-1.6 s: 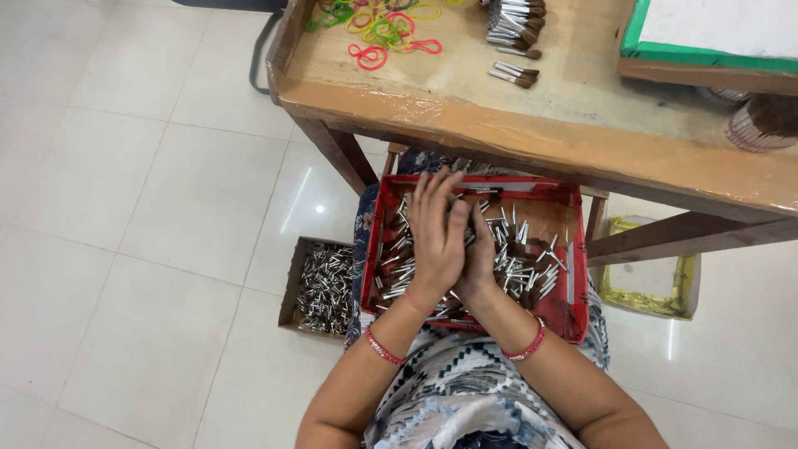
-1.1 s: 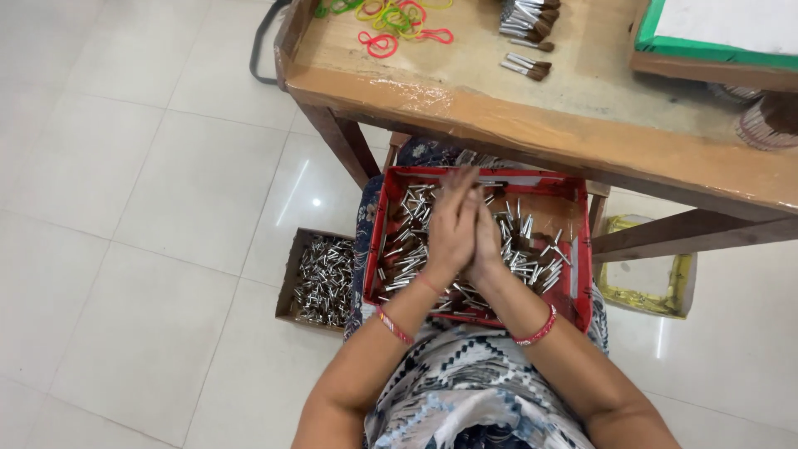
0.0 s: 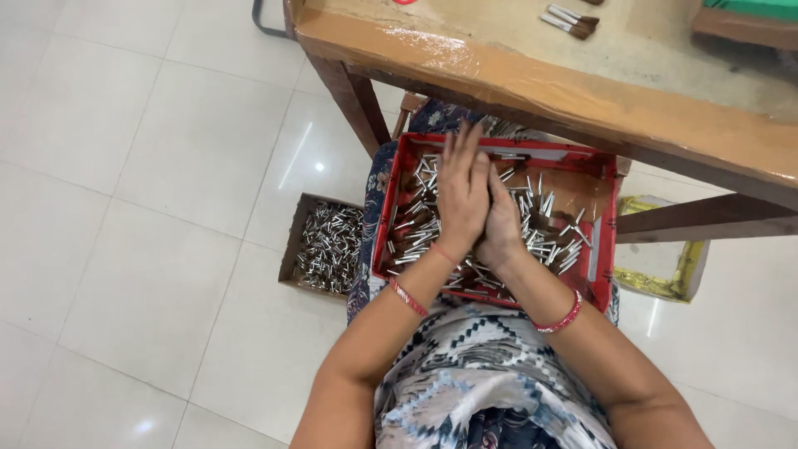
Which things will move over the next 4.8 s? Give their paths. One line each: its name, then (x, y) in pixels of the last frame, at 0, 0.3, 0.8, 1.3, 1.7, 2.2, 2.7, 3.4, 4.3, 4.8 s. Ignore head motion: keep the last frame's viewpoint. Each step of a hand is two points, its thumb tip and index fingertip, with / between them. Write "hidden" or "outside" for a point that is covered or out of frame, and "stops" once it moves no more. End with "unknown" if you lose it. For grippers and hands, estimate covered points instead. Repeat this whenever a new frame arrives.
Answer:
left hand: (482, 152)/(479, 124) (500, 177)/(504, 147) (511, 175)/(519, 151) (517, 174)/(525, 149) (508, 169)/(513, 141) (520, 175)/(523, 149) (521, 181)/(523, 158) (547, 199)/(555, 174) (517, 165)/(519, 144) (524, 174)/(525, 145)
right hand: (502, 167)/(473, 156) (509, 167)/(486, 150) (522, 170)/(497, 151) (529, 169)/(502, 153) (525, 175)/(500, 158) (525, 177)/(501, 158) (524, 179)/(503, 160) (544, 172)/(518, 152) (537, 177)/(510, 158) (532, 177)/(509, 156)

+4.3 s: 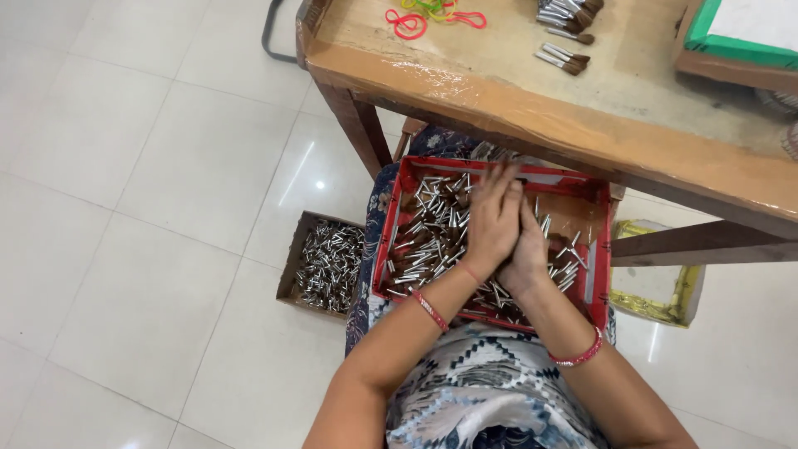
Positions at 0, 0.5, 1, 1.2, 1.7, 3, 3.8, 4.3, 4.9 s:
left hand: (516, 184)/(517, 164) (523, 192)/(524, 165) (539, 208)/(547, 183) (551, 217)/(555, 190) (553, 224)/(560, 202) (566, 223)/(572, 195) (557, 214)/(564, 188) (555, 214)/(564, 189) (545, 201)/(554, 179)
right hand: (535, 196)/(508, 177) (530, 195)/(508, 175) (555, 202)/(527, 176) (561, 192)/(518, 173) (570, 197)/(528, 176) (588, 196)/(543, 169) (576, 189)/(530, 167) (585, 187)/(536, 168) (573, 199)/(527, 178)

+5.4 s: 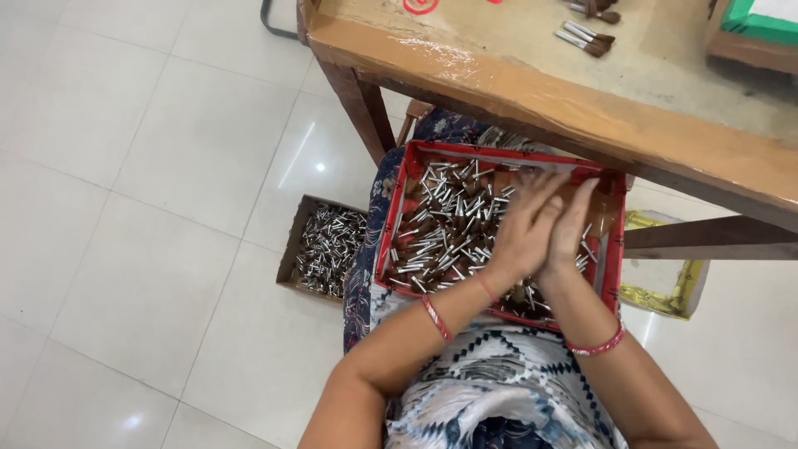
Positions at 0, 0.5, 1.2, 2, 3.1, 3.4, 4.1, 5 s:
left hand: (559, 201)/(566, 174) (558, 207)/(564, 179) (561, 205)/(565, 178) (575, 214)/(583, 187) (575, 207)/(584, 179) (565, 193)/(572, 167) (580, 233)/(586, 197) (432, 254)/(438, 243)
right hand: (587, 189)/(542, 171) (585, 186)/(530, 168) (596, 184)/(539, 169) (595, 189)/(552, 170) (606, 188)/(558, 164) (596, 199)/(550, 182) (620, 188)/(559, 170) (504, 263)/(501, 246)

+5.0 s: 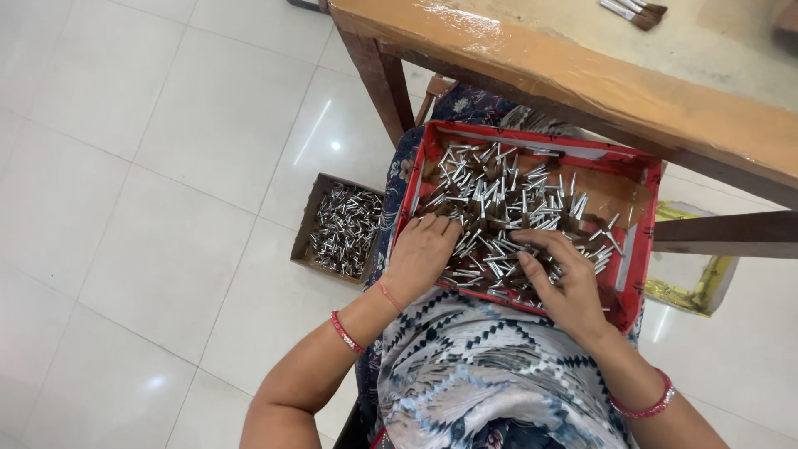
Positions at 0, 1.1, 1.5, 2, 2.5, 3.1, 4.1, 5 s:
small bunch of brush heads with silver ferrules: hidden (493, 239) (497, 243) (559, 244) (594, 242) (597, 236) (564, 248) (600, 239)
left hand: (445, 243)/(452, 233) (485, 228)/(485, 229) (492, 236)/(487, 235) (439, 243)/(445, 235) (482, 223)/(473, 218) (560, 231)/(557, 218) (561, 249)/(556, 246) (528, 233)/(534, 216)
right hand: (522, 256)/(519, 237) (497, 258)/(497, 232) (497, 264)/(499, 228) (556, 248)/(555, 249) (598, 234)/(591, 235) (594, 239)/(600, 222) (567, 261)/(571, 249) (597, 241)/(596, 240)

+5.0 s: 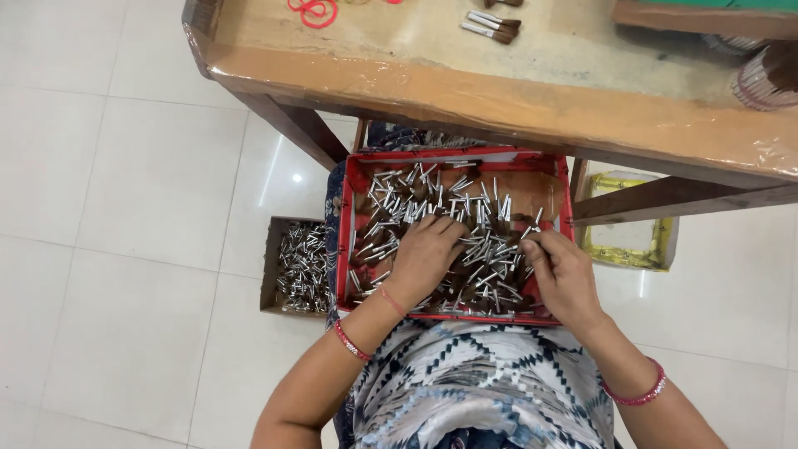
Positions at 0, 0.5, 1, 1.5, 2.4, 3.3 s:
small bunch of brush heads with silver ferrules: (529, 241) (471, 253) (481, 261) (478, 268) (518, 250) (493, 254)
left hand: (463, 248)/(464, 232) (461, 262)/(461, 252) (459, 270)/(465, 250) (459, 276)/(465, 266) (465, 269)/(467, 261) (478, 265)/(483, 249)
right hand: (525, 243)/(526, 242) (476, 269)/(478, 242) (494, 270)/(498, 251) (480, 280)/(483, 265) (516, 259)/(513, 266) (480, 269)/(494, 237)

